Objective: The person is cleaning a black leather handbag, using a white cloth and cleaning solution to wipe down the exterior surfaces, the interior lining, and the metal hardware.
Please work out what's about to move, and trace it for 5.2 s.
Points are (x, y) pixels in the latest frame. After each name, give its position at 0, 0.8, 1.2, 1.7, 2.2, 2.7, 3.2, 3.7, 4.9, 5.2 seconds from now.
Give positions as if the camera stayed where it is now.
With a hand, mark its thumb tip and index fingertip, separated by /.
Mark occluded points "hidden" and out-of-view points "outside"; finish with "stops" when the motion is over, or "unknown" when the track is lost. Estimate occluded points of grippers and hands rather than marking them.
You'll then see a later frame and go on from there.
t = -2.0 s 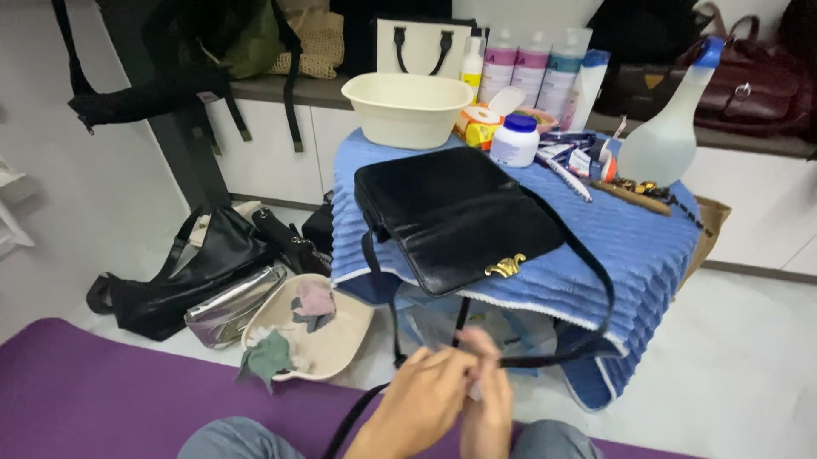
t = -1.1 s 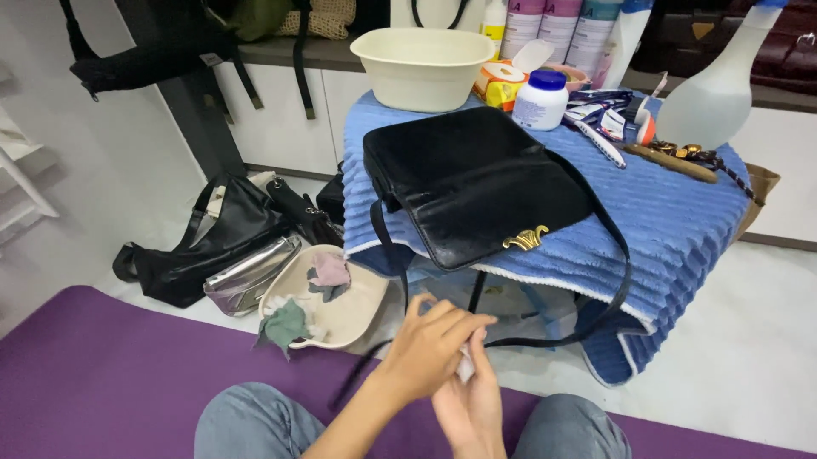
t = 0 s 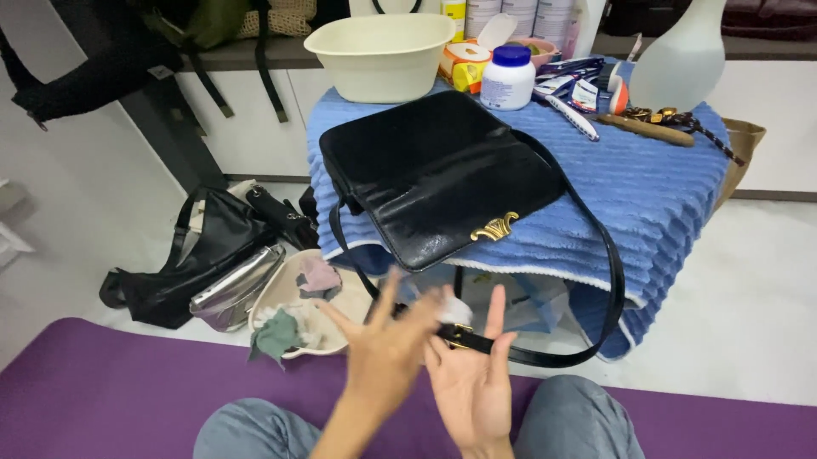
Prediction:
black leather handbag with gold clasp: (440, 176) (437, 175) (441, 176) (445, 169) (437, 178) (431, 171) (431, 171) outside (476, 174) (472, 174)
small white cloth: (453, 309) (439, 318) (382, 370) (402, 313) (340, 220) (304, 229) (316, 289) (269, 271) (458, 179) (386, 151)
left hand: (430, 329)/(447, 303) (435, 368)/(435, 322) (372, 384)/(378, 365) (410, 341)/(400, 284) (350, 214)/(355, 223) (286, 222)/(304, 209) (301, 295)/(318, 265) (262, 281)/(276, 269) (440, 178)/(449, 179) (369, 151)/(381, 149)
right hand: (510, 334)/(500, 284) (444, 337)/(445, 312) (464, 327)/(461, 314) (426, 347)/(426, 329) (459, 337)/(460, 329) (482, 325)/(503, 311) (452, 260)/(435, 176) outside (524, 141)/(534, 126) (526, 142)/(539, 125)

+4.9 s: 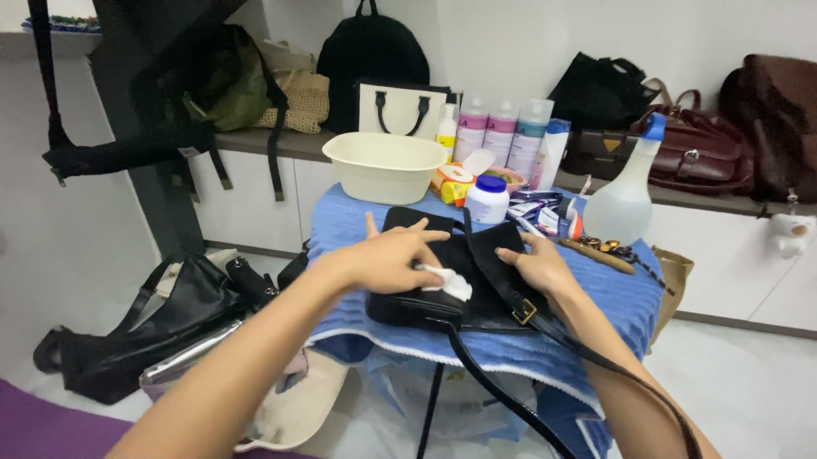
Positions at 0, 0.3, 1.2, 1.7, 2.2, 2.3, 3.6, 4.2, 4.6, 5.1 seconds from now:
black leather handbag with gold clasp: (457, 274) (453, 274) (479, 278) (486, 289) (487, 292) (483, 294) (464, 288) stops
small white cloth: (447, 282) (388, 253) (234, 368) (228, 382) (223, 396) stops
pink and grey cloth: (294, 355) (294, 355) (294, 355) (294, 355) (290, 357) (290, 354) (303, 405) (296, 395) (285, 385) (290, 397)
left hand: (435, 281)/(440, 282) (380, 253)/(388, 252) (235, 375)/(239, 372) (261, 392)/(267, 382) (296, 370)/(297, 366) (282, 358)/(283, 365) (298, 402)/(292, 392) (271, 389)/(267, 367) (254, 391)/(249, 366) (277, 398)/(272, 412)
right hand: (499, 254)/(508, 243) (501, 255)/(511, 242) (517, 263)/(534, 250) (522, 267)/(534, 250) (513, 265)/(539, 248) (509, 263)/(538, 248) unknown

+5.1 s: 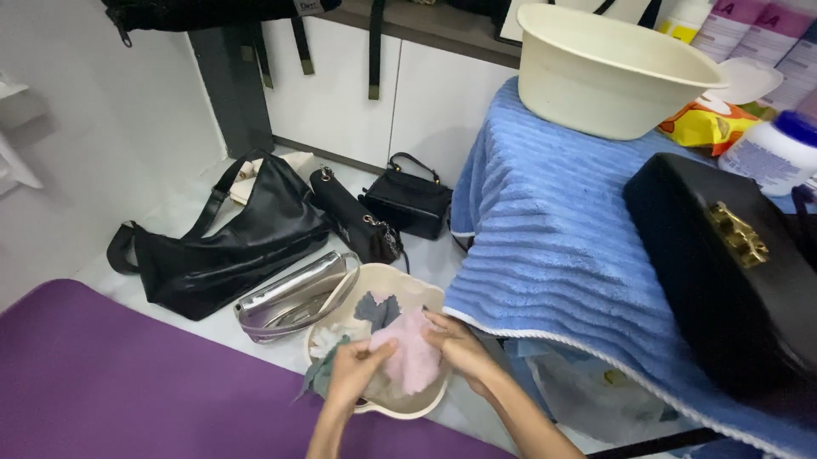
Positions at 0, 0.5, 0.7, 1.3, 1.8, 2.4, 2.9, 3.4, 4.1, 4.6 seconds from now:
pink and grey cloth: (408, 348) (404, 332) (406, 335) (404, 351) (408, 340) (411, 369) (416, 347) (386, 343) (370, 359) (400, 345)
left hand: (392, 346)/(385, 360) (413, 369)/(408, 334) (413, 376)/(422, 348) (396, 358)/(396, 336) (392, 349)/(388, 339) (389, 377)/(403, 374) (401, 361)/(404, 354) (377, 337)/(384, 333) (359, 351)/(382, 356) (397, 332)/(412, 348)
right hand: (425, 335)/(423, 315) (413, 328)/(405, 323) (414, 336)/(408, 329) (414, 344)/(418, 318) (416, 355)/(414, 350) (407, 364)/(394, 362) (409, 366)/(420, 374) (408, 356)/(404, 340) (384, 363)/(386, 378) (406, 351)/(402, 368)

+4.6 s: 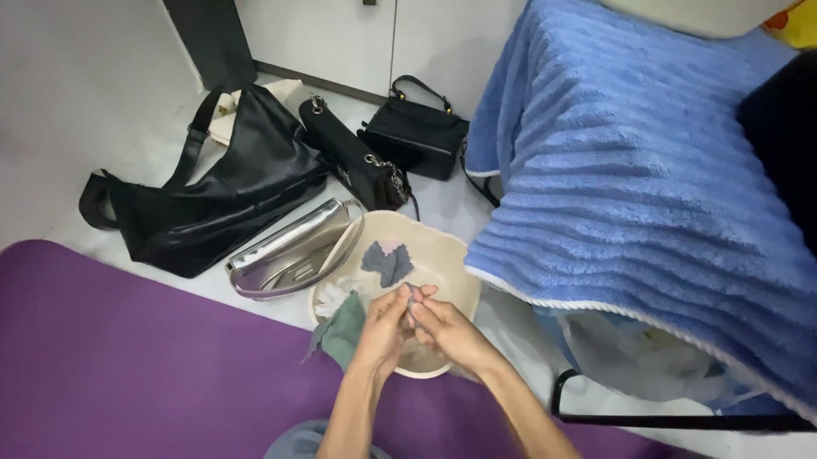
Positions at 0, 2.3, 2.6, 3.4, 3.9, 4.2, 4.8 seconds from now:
pink and grey cloth: (414, 302) (397, 316) (433, 323) (426, 304) (438, 277) (435, 280) (427, 297)
left hand: (407, 286)/(424, 303) (387, 315)/(402, 307) (425, 305)/(434, 299) (427, 289)/(426, 279) (433, 299)/(437, 263) (420, 291)/(431, 276) (415, 281)/(429, 293)

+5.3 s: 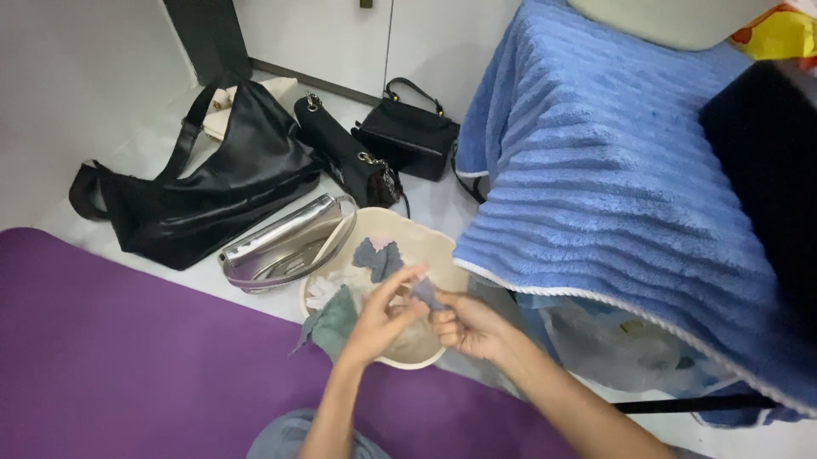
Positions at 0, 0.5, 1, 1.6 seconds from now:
pink and grey cloth: (426, 295) (404, 309) (379, 336) (416, 300)
left hand: (427, 298)/(423, 271) (401, 291)/(409, 281) (364, 335)/(395, 335) (416, 292)/(428, 295)
right hand: (432, 282)/(444, 305) (411, 310)/(423, 328) (379, 359)/(400, 373) (415, 315)/(419, 331)

